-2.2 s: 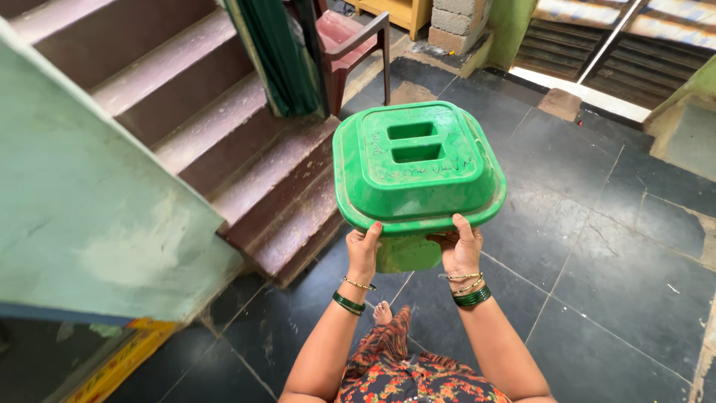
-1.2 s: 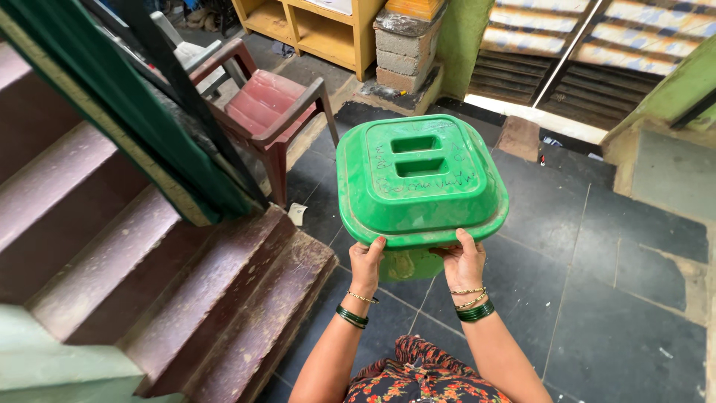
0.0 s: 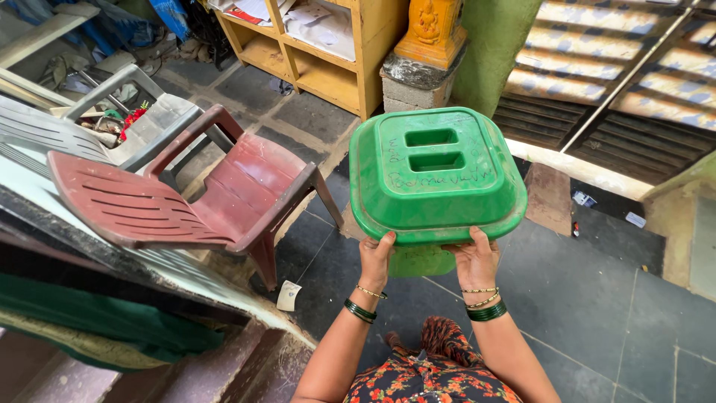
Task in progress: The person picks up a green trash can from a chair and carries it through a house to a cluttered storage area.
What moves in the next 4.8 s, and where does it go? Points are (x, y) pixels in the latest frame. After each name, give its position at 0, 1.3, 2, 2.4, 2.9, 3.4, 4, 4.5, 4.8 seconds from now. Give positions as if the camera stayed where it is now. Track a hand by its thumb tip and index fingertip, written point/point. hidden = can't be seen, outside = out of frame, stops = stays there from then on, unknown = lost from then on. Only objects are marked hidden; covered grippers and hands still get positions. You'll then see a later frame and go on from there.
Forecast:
green lidded trash can: (434, 186) (377, 58) (312, 19) (295, 1) outside outside outside outside outside
left hand: (391, 234)/(394, 235) (363, 97)/(364, 102) (309, 56)/(311, 61) (298, 35)/(302, 42) (290, 22)/(293, 27) (265, 21)/(268, 25) (226, 16)/(230, 21) (209, 8)/(215, 13) (205, 2)/(210, 6)
right hand: (475, 228)/(474, 219) (412, 66)/(407, 66) (345, 24)/(341, 24) (327, 1)/(323, 3) outside outside outside outside outside

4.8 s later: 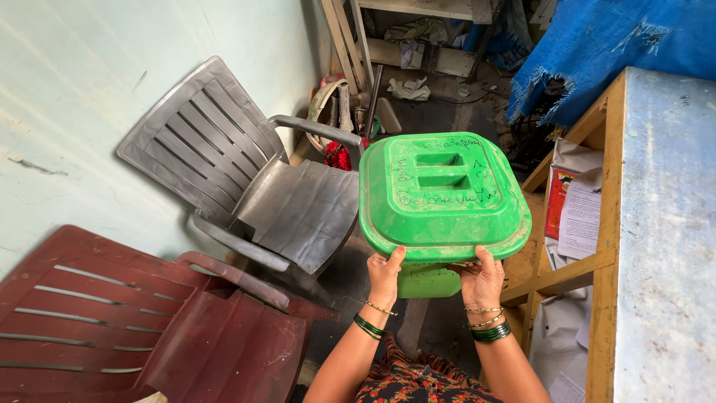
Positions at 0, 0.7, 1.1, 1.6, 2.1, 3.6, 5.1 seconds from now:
green lidded trash can: (442, 207) (466, 197) (476, 183) (471, 149) (469, 114) (473, 42) outside
left hand: (401, 249)/(401, 257) (427, 234)/(427, 243) (438, 220)/(436, 228) (435, 182)/(433, 191) (432, 147)/(431, 156) (451, 70)/(450, 78) (440, 25)/(442, 29)
right hand: (481, 250)/(478, 243) (503, 234)/(499, 232) (513, 219)/(510, 226) (505, 181)/(504, 188) (499, 145)/(497, 147) (502, 58)/(499, 62) (481, 5)/(477, 7)

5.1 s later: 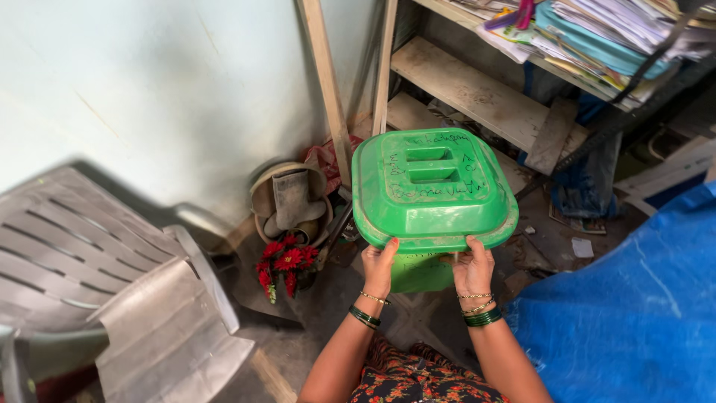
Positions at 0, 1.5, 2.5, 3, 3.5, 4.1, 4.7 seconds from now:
green lidded trash can: (432, 201) (431, 167) (440, 173) (433, 187) (427, 193) stops
left hand: (394, 240)/(394, 247) (400, 211)/(401, 214) (413, 206)/(414, 207) (409, 215)/(411, 215) (405, 216)/(407, 214) (403, 218)/(405, 216) (402, 211)/(405, 210)
right hand: (471, 239)/(466, 234) (465, 205)/(460, 198) (464, 209)/(460, 203) (456, 216)/(451, 209) (449, 214)/(445, 208) (445, 220)/(441, 214) (444, 214)/(441, 209)

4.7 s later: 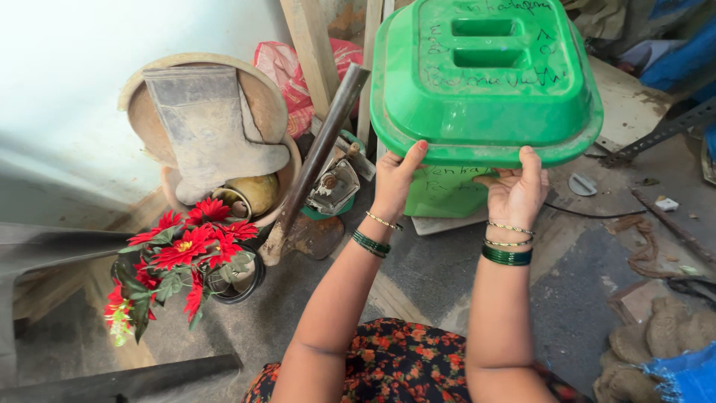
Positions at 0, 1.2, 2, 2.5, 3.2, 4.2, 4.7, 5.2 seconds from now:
green lidded trash can: (481, 101) (469, 95) (469, 93) (467, 91) (464, 97) (472, 117) (468, 121) (484, 129)
left hand: (421, 145)/(427, 144) (413, 117)/(417, 129) (410, 94)/(411, 103) (403, 90)/(403, 104) (401, 105)/(407, 110) (414, 138)/(363, 107) (410, 134)/(369, 98) (427, 142)/(399, 106)
right hand: (529, 150)/(518, 142) (515, 117)/(507, 114) (510, 95)/(504, 91) (503, 89)/(498, 87) (505, 101)/(499, 108) (517, 145)/(531, 149) (544, 165)/(566, 117) (571, 157)/(593, 123)

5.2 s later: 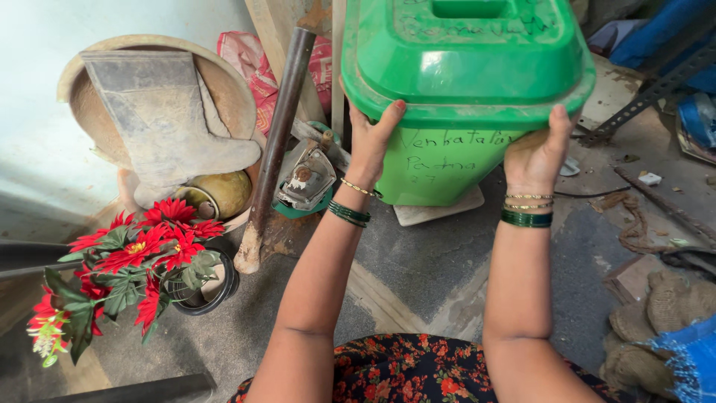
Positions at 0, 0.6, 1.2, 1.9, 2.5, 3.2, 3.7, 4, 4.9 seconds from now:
green lidded trash can: (462, 94) (587, 101) (638, 132) (530, 207) stops
flat beige rectangular tile: (440, 210) (440, 210) (440, 210) (440, 210) (440, 210) (439, 200) (435, 201) (409, 201) (319, 229)
left hand: (400, 104)/(368, 73) (483, 129)/(455, 95) (569, 148)/(543, 111) (488, 159)/(444, 114) (414, 194)/(377, 170) (416, 216)/(383, 200) (398, 224)/(390, 206) (372, 226)/(359, 209) (300, 262)/(278, 249)
right hand: (558, 109)/(577, 75) (693, 147)/outside outside outside (449, 179)/(488, 162) (455, 211)/(492, 197) (464, 203)/(476, 197) (438, 200)/(455, 192) (348, 225)/(360, 204)

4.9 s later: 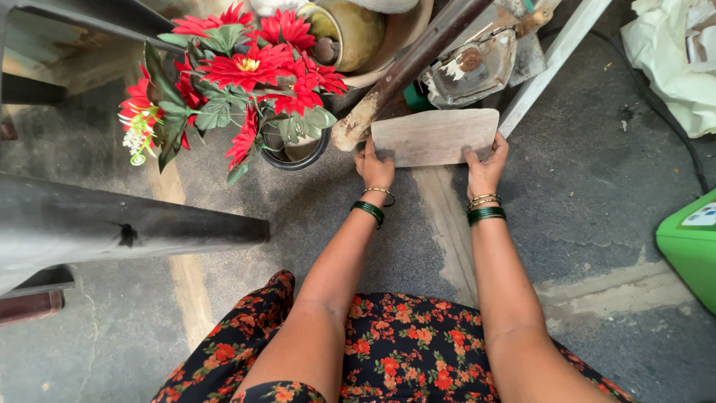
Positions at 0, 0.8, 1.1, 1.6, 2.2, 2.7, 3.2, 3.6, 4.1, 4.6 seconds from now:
green lidded trash can: (694, 244) (694, 244) (694, 244) (694, 244) (694, 244) (694, 244) outside outside outside outside
left hand: (387, 159)/(371, 133) (404, 161)/(367, 134) (405, 155)/(369, 127) (447, 139)/(415, 104) (600, 147)/(565, 87) outside outside outside outside outside
right hand: (465, 148)/(493, 130) (456, 148)/(498, 127) (460, 141)/(503, 119) (496, 125)/(556, 103) (694, 137)/outside outside outside outside outside outside

